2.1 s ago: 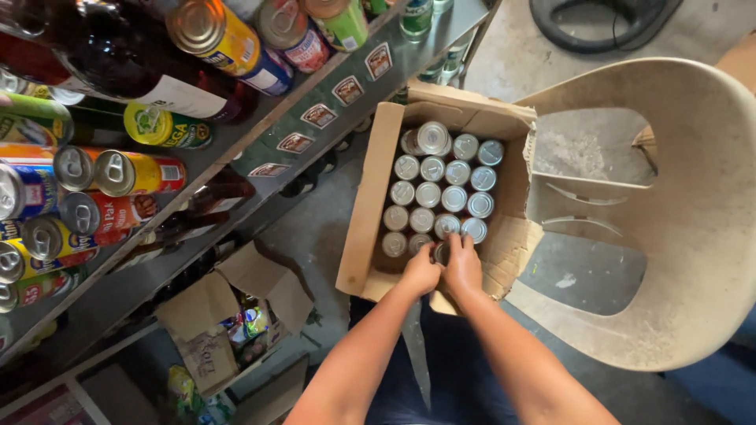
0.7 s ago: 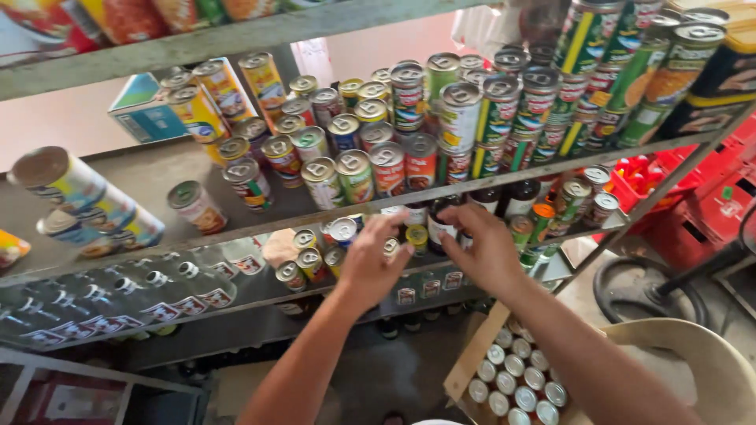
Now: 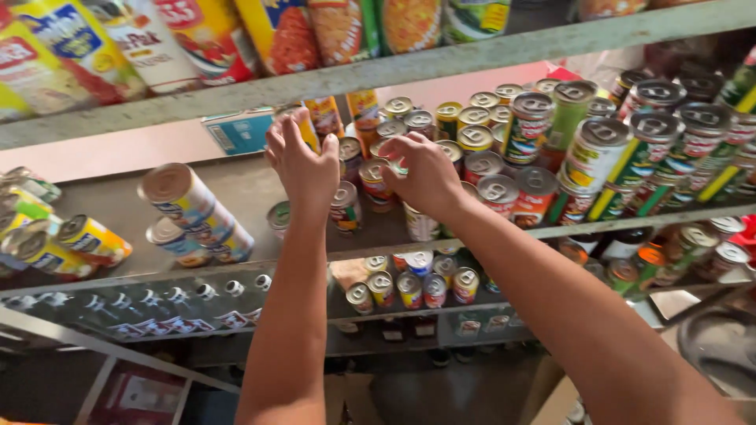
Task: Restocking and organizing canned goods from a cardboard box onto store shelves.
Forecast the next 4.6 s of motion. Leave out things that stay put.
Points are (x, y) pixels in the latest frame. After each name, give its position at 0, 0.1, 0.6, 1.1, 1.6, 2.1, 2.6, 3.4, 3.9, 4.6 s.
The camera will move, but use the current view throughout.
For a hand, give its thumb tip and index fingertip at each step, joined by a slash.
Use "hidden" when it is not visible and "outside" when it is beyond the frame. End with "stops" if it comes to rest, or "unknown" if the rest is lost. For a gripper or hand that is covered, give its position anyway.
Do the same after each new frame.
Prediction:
yellow-label pull-tab can: (298, 126) (298, 126) (303, 135) (360, 130) (583, 299) outside outside outside stops
left hand: (332, 139)/(306, 115) (318, 132)/(279, 108) (324, 148)/(286, 136) (369, 155)/(331, 121) (603, 333)/(593, 277) outside/(666, 413) outside outside outside (509, 250)/(509, 225)
right hand: (381, 171)/(383, 153) (371, 162)/(374, 148) (374, 170)/(375, 155) (376, 177)/(394, 115) (597, 339)/(627, 277) outside/(682, 417) outside outside outside (532, 297)/(535, 275)

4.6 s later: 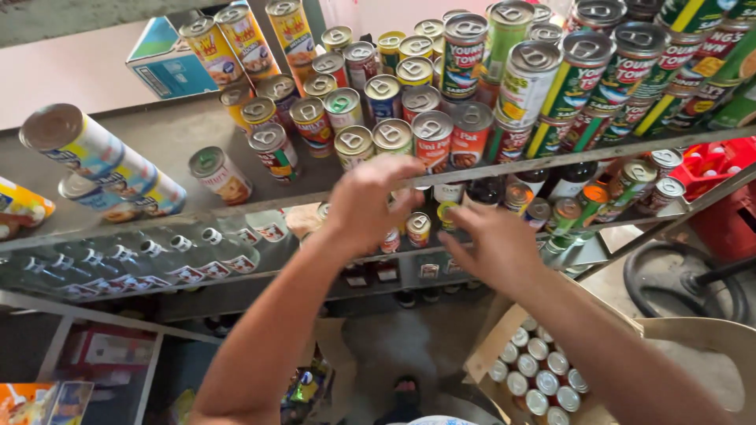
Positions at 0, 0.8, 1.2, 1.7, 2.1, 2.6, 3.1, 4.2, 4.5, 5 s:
yellow-label pull-tab can: (291, 32) hidden hidden hidden (322, 31) (530, 195) (615, 354) (553, 424) hidden hidden
left hand: (419, 192)/(418, 167) (305, 43)/(293, 37) (313, 43)/(301, 41) (314, 43)/(303, 41) (335, 35)/(299, 10) (546, 210)/(521, 160) (613, 372)/(603, 319) outside/(535, 424) outside (534, 420)/(529, 415)
right hand: (443, 238)/(448, 217) (320, 80)/(329, 63) (314, 71)/(327, 60) (314, 74)/(328, 61) (323, 57)/(337, 25) (503, 230)/(520, 168) (593, 384)/(588, 344) (545, 423)/(543, 408) outside/(537, 418) outside/(530, 417)

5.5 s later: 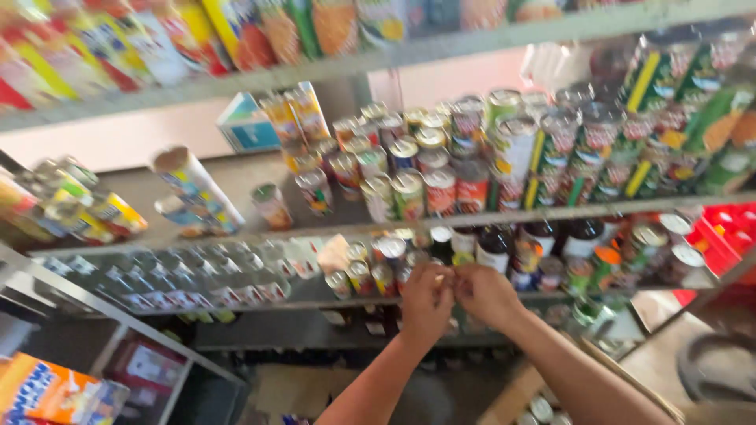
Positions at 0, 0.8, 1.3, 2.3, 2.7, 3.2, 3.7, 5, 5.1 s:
yellow-label pull-tab can: (281, 118) (281, 118) (269, 115) (261, 111) (283, 118) (417, 204) (581, 365) outside hidden
left hand: (449, 281)/(448, 277) (286, 141)/(272, 122) (280, 128)/(256, 96) (280, 117)/(260, 99) (297, 135)/(276, 127) (428, 224)/(406, 194) (585, 385)/(574, 328) outside outside
right hand: (456, 289)/(454, 280) (302, 151)/(301, 127) (290, 141)/(288, 106) (296, 147)/(292, 103) (297, 152)/(294, 110) (411, 232)/(420, 194) (566, 394)/(566, 348) outside outside

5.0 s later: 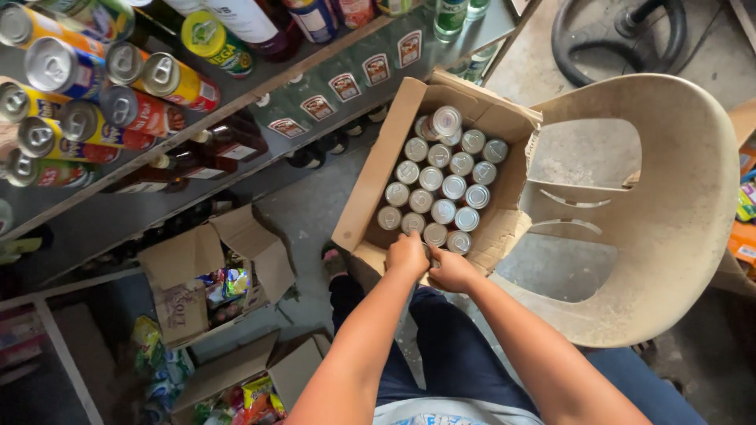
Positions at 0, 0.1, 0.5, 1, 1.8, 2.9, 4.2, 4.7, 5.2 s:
yellow-label pull-tab can: (426, 256) hidden hidden hidden hidden hidden (413, 285) hidden hidden
yellow-label pull-tab can: outside outside outside outside outside outside (413, 223) (416, 254) (420, 268)
left hand: (428, 255)/(413, 238) (429, 257)/(419, 247) (416, 249)/(415, 239) outside outside unknown
right hand: (431, 272)/(426, 251) (425, 268)/(421, 259) (415, 251)/(413, 239) outside outside outside (411, 251)/(416, 203) (409, 271)/(408, 235) (410, 288)/(410, 243)

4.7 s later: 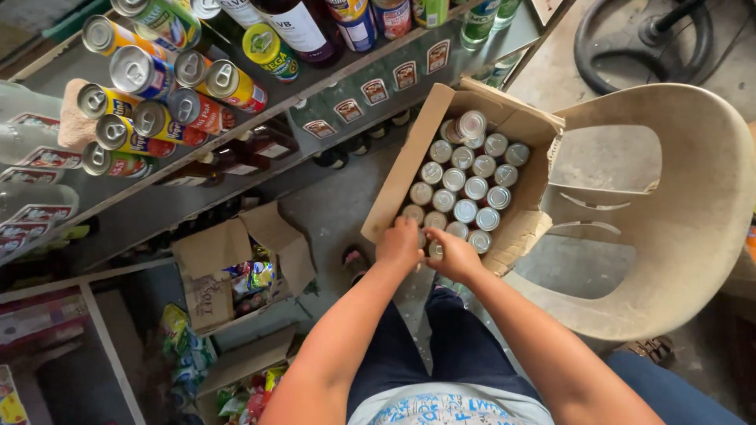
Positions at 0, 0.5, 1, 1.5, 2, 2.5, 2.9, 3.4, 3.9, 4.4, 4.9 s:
yellow-label pull-tab can: outside outside outside outside outside outside outside outside outside outside (431, 151)
left hand: (421, 253)/(412, 225) (423, 241)/(418, 233) (428, 255)/(424, 251) (348, 221)/(352, 197) outside outside outside outside outside outside (438, 184)/(422, 123)
right hand: (424, 263)/(425, 229) (424, 279)/(426, 237) (418, 283)/(416, 255) (364, 224)/(368, 209) outside outside outside outside outside outside (418, 195)/(430, 120)

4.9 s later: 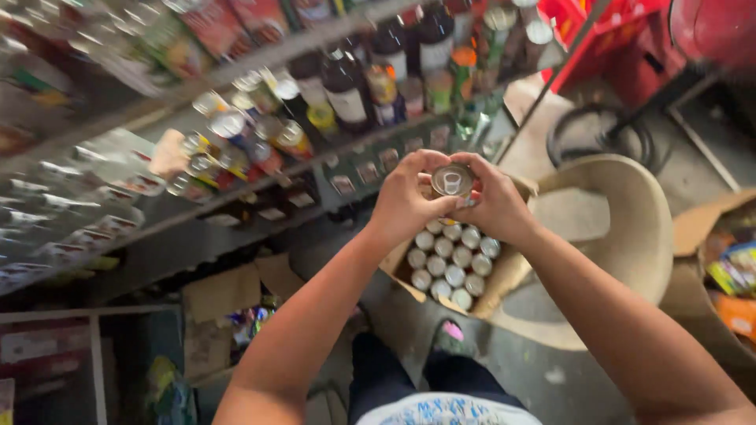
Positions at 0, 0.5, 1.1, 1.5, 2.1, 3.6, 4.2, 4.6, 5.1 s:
yellow-label pull-tab can: (450, 183) (473, 264) (424, 265) (418, 268) hidden hidden hidden hidden hidden
left hand: (459, 202)/(444, 162) (469, 261)/(462, 245) (421, 271)/(418, 258) (420, 276)/(415, 261) (421, 280)/(420, 267) outside outside outside outside
right hand: (443, 214)/(448, 162) (470, 278)/(475, 248) (418, 271)/(420, 251) (415, 275)/(416, 253) (422, 268)/(417, 257) (14, 58)/outside outside/(5, 40) outside/(2, 27) outside

